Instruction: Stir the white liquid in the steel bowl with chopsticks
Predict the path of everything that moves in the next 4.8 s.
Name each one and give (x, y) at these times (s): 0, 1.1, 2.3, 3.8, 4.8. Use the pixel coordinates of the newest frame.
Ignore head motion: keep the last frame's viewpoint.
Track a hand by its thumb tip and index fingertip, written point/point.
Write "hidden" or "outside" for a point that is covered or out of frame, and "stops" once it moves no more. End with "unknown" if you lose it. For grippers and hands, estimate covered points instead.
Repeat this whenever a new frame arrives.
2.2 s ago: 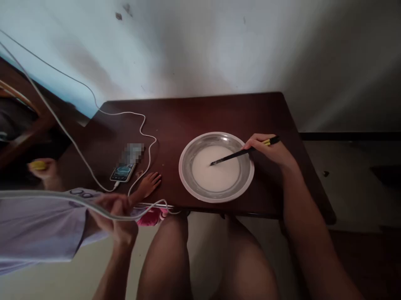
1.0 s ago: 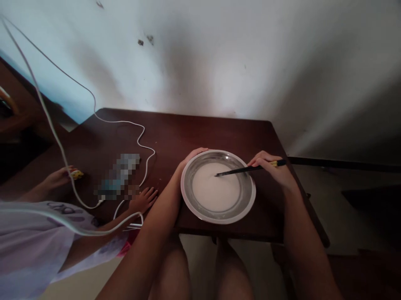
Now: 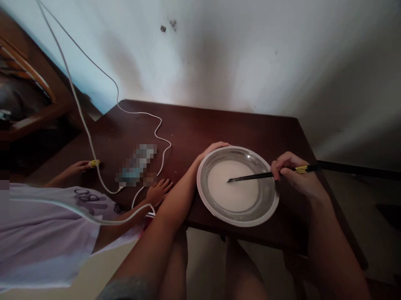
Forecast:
black chopsticks with gold bands: (273, 174) (270, 171) (288, 172) (282, 177) (288, 173)
right hand: (284, 164)/(283, 168) (274, 162)/(272, 169) (284, 159)/(278, 171) (280, 162)/(276, 173) (281, 160)/(278, 170)

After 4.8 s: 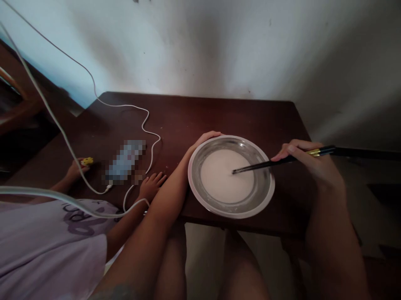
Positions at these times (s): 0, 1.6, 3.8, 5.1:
black chopsticks with gold bands: (283, 161) (271, 159) (273, 157) (267, 164)
right hand: (276, 147)/(273, 158) (273, 151)/(273, 162) (271, 148)/(273, 158) (268, 156)/(267, 165)

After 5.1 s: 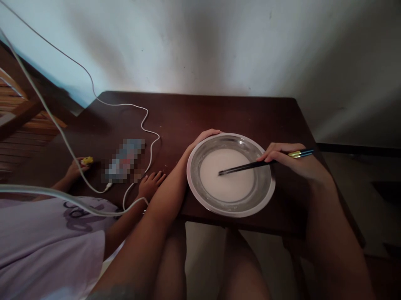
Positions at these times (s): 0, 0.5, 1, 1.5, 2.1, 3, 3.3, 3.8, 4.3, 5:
black chopsticks with gold bands: (266, 163) (272, 155) (279, 159) (265, 164) (277, 158) (267, 164) (278, 163) (264, 158) (282, 157) (286, 156)
right hand: (267, 154)/(267, 163) (272, 146)/(271, 156) (272, 148)/(274, 160) (265, 155)/(268, 166) (270, 147)/(271, 159) (271, 154)/(272, 164) (277, 146)/(278, 161) (268, 150)/(268, 159) (278, 142)/(279, 158) (281, 142)/(280, 156)

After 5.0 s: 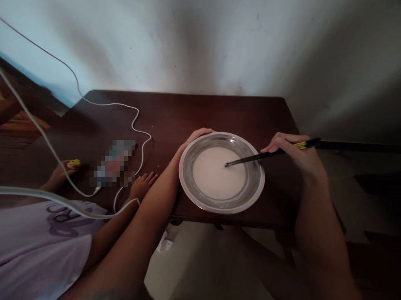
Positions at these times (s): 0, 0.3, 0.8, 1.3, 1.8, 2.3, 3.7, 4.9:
black chopsticks with gold bands: (273, 153) (262, 153) (268, 156) (258, 163) (256, 154) (271, 153) (254, 157) (255, 158)
right hand: (267, 140)/(268, 154) (261, 144)/(261, 154) (263, 141)/(266, 156) (258, 150)/(260, 163) (256, 147)/(258, 157) (266, 140)/(267, 154) (255, 150)/(255, 159) (256, 149)/(258, 160)

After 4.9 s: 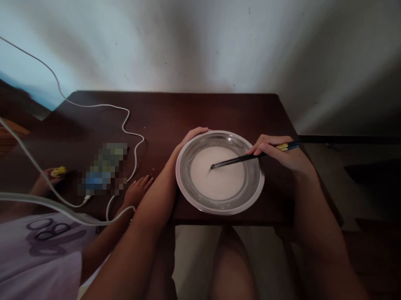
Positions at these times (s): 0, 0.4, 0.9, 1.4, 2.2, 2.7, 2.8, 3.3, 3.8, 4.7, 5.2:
black chopsticks with gold bands: (256, 156) (253, 153) (264, 147) (274, 150) (255, 151) (260, 149) (268, 152) (261, 161) (251, 157) (270, 148) (263, 158)
right hand: (256, 146)/(258, 157) (256, 145)/(256, 155) (264, 136)/(265, 149) (275, 134)/(270, 149) (254, 143)/(252, 151) (259, 139)/(259, 149) (265, 138)/(266, 152) (259, 148)/(260, 161) (254, 149)/(254, 158) (265, 137)/(264, 149) (261, 144)/(264, 157)

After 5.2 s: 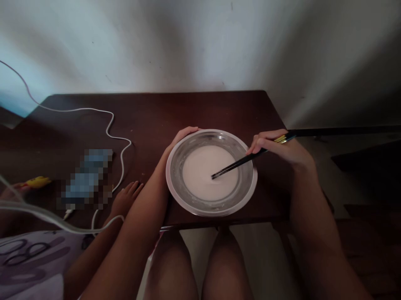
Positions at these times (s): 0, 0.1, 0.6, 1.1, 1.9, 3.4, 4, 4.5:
black chopsticks with gold bands: (254, 156) (244, 153) (258, 147) (254, 156) (250, 157) (253, 158) (258, 149) (253, 158)

